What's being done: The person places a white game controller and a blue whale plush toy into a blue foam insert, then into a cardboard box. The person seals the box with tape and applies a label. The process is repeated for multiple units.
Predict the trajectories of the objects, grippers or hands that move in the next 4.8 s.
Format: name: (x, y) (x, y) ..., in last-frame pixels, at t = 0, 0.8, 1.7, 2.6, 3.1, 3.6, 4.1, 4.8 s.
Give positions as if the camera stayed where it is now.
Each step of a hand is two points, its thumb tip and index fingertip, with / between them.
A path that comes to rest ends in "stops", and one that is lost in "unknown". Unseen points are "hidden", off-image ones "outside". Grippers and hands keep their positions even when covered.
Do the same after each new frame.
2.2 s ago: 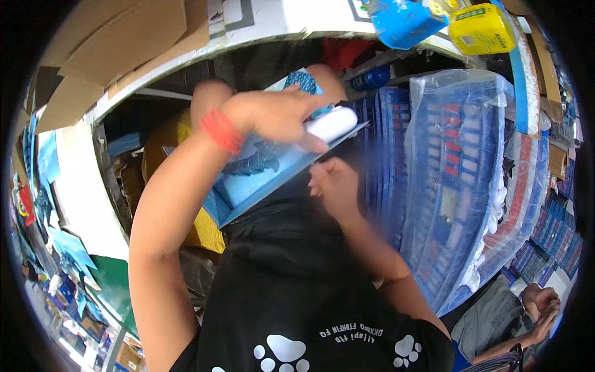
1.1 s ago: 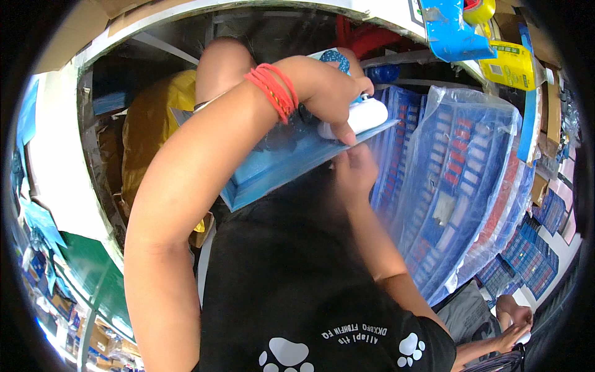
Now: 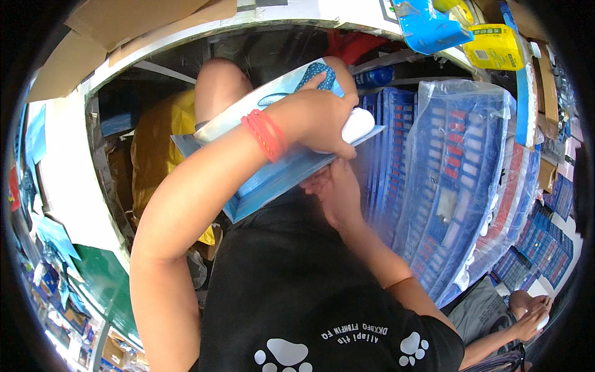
blue cardboard insert with whale toy and white controller: (279, 149) (280, 147) (278, 133) (275, 126) (270, 127) (263, 133) (273, 133) hidden
left hand: (347, 154)/(349, 103) (349, 153)/(346, 109) (349, 154)/(348, 101) (345, 153)/(348, 102) (345, 145)/(344, 93) (344, 157)/(347, 99) (345, 225)/(358, 112) unknown
right hand: (334, 152)/(316, 159) (328, 151)/(322, 154) (335, 151)/(322, 154) (328, 146)/(321, 155) (320, 141)/(319, 141) (322, 150)/(310, 159) (319, 182)/(314, 186) unknown

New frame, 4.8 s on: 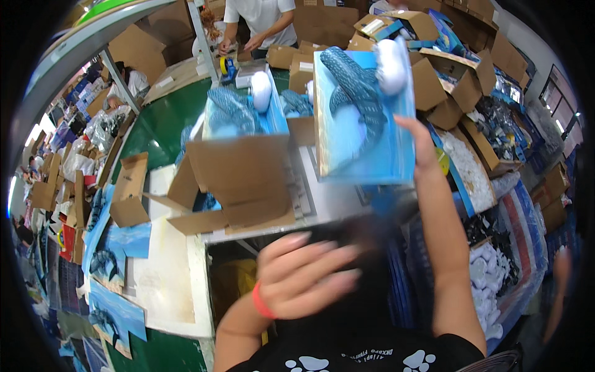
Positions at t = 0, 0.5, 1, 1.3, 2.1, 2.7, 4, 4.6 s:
blue cardboard insert with whale toy and white controller: (364, 113) (353, 88) (331, 87) (331, 87) (331, 87) (331, 87) (331, 87) hidden
stack of cardboard inserts with whale toys: (237, 167) (237, 167) (231, 170) (224, 134) (227, 98) (221, 103) stops
folded cardboard insert with whale toy: (130, 191) (130, 191) (130, 191) (130, 191) (130, 191) (134, 188) (263, 25) (350, 44)
left hand: (347, 282)/(344, 275) (250, 226)/(188, 214) (214, 220)/(162, 194) (206, 180)/(171, 159) (212, 137)/(191, 110) (119, 208)/(131, 210) (267, 49)/(257, 47) (360, 66)/(353, 53)
right hand: (397, 117)/(374, 112) (373, 58)/(381, 63) (269, 220)/(283, 177) (260, 172)/(275, 138) (253, 148)/(256, 131) (232, 199)/(237, 203) (281, 56)/(276, 64) (363, 63)/(348, 69)

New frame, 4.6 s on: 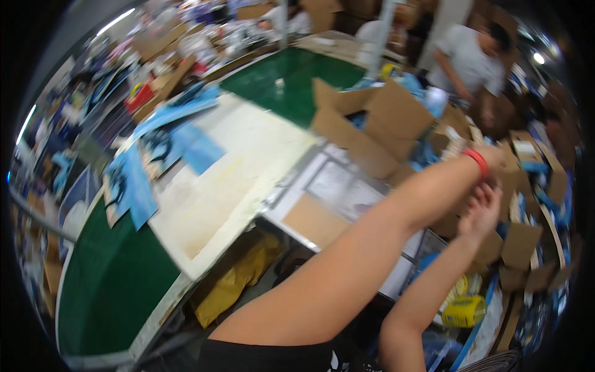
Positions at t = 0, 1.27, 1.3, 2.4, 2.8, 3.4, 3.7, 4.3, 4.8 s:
folded cardboard insert with whale toy: (502, 158) (489, 188) stops
ocean-print cardboard insert with whale toy: (178, 104) (207, 151) (205, 154) (368, 292) (362, 289) (429, 231) (415, 206) (422, 185) (429, 220)
left hand: (496, 186)/(498, 168) (197, 130)/(203, 120) (205, 144)/(213, 131) (331, 281)/(331, 251) (315, 283)/(330, 278) (388, 211)/(392, 165) (399, 238)/(391, 196) (403, 211)/(402, 196) (386, 256)/(404, 242)
right hand: (501, 190)/(487, 182) (245, 158)/(241, 128) (234, 156)/(227, 122) (385, 281)/(379, 278) (363, 273)/(356, 263) (456, 220)/(472, 200) (411, 261)/(434, 199) (403, 223)/(411, 198) (440, 271)/(458, 252)

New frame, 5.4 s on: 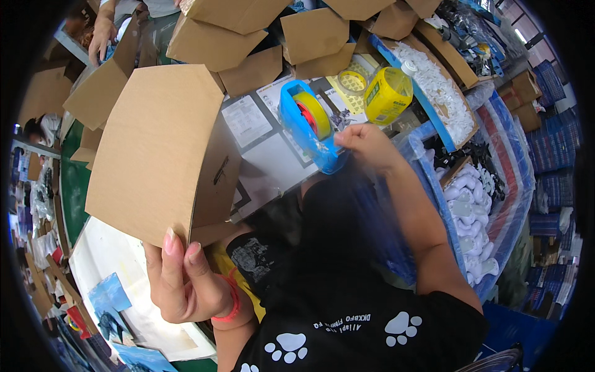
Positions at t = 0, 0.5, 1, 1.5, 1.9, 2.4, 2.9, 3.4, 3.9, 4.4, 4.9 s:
ocean-print cardboard insert with whale toy: (167, 153) (162, 155) (178, 148) (178, 151) (167, 148) (142, 153) (133, 151) (145, 141) (173, 135) (210, 107) (189, 103)
strip of clear tape: hidden (348, 150) (263, 215) (257, 211) (231, 207) (196, 201) hidden hidden hidden hidden hidden
left hand: (180, 244)/(160, 227) (186, 238)/(162, 222) (244, 220)/(224, 205) (251, 221)/(226, 203) (222, 222)/(193, 202) (191, 216)/(165, 205) (197, 207)/(171, 198) (175, 192)/(159, 154) (189, 173)/(209, 126) (190, 135)/(228, 89) (207, 146)/(234, 93)
right hand: (336, 138)/(337, 146) (352, 160)/(358, 159) (274, 218)/(276, 228) (248, 200)/(274, 219) (222, 199)/(228, 212) (191, 208)/(190, 198) (205, 197)/(190, 173) (202, 147)/(176, 143) (338, 135)/(339, 131) (343, 145)/(343, 151) (359, 158)/(359, 161)

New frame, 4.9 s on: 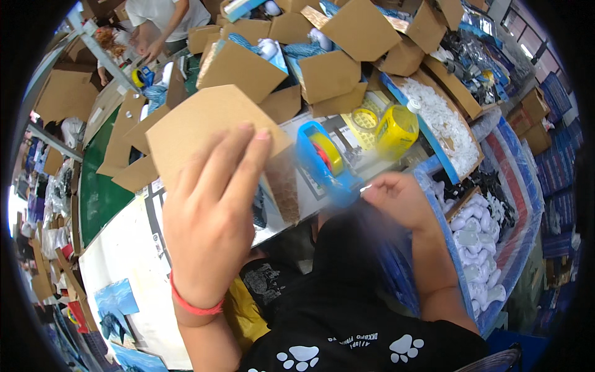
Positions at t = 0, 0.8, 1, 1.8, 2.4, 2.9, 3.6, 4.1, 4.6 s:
ocean-print cardboard insert with whale toy: (221, 144) (211, 152) (209, 152) (223, 148) (222, 156) (235, 163) (210, 160) (207, 239) (200, 195)
strip of clear tape: (363, 190) (283, 147) (281, 143) (293, 148) (286, 170) hidden hidden hidden hidden
left hand: (235, 179)/(257, 139) (247, 176)/(243, 129) (246, 178)/(242, 133) (269, 175)/(263, 135) (246, 189)/(267, 151) (230, 187)/(247, 160) (218, 236)/(173, 249) (191, 303)/(181, 301) (172, 199)/(171, 182)
right hand: (363, 192)/(363, 195) (288, 138)/(303, 168) (289, 139)/(297, 165) (290, 135)/(308, 166) (277, 173)/(299, 190) (280, 200)/(283, 152) (241, 162)/(224, 139) (279, 134)/(266, 140) (231, 197)/(237, 166)

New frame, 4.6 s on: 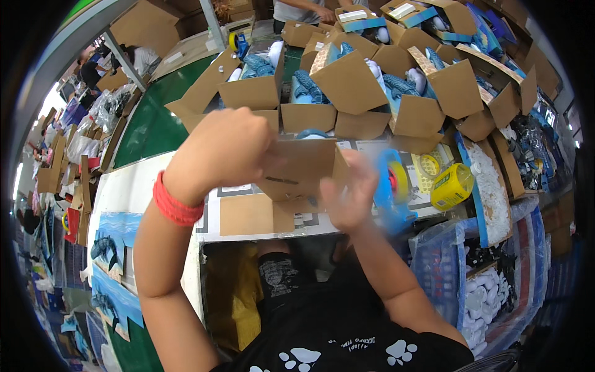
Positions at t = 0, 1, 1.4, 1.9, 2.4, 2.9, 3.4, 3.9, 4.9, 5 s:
ocean-print cardboard insert with whale toy: (297, 167) (322, 168) (328, 171) (325, 170) (325, 171) (320, 167) (320, 167) (317, 166) (328, 171) (328, 171)
strip of clear tape: hidden hidden hidden hidden (408, 230) (345, 136) (338, 142) hidden hidden hidden
left hand: (267, 158)/(272, 143) (313, 150)/(313, 123) (314, 141)/(314, 119) (311, 142)/(314, 120) (311, 143)/(311, 121) (319, 156)/(321, 130) (326, 153)/(320, 132) (303, 146)/(342, 128) (311, 134)/(320, 114) (317, 136)/(323, 116)
right hand: (322, 181)/(345, 158) (328, 195)/(355, 158) (420, 225)/(421, 219) (406, 202)/(402, 207) (409, 239)/(415, 238) (347, 135)/(361, 150) (333, 142)/(352, 158) (382, 179)/(387, 175) (407, 229)/(409, 233) (418, 234)/(422, 236)

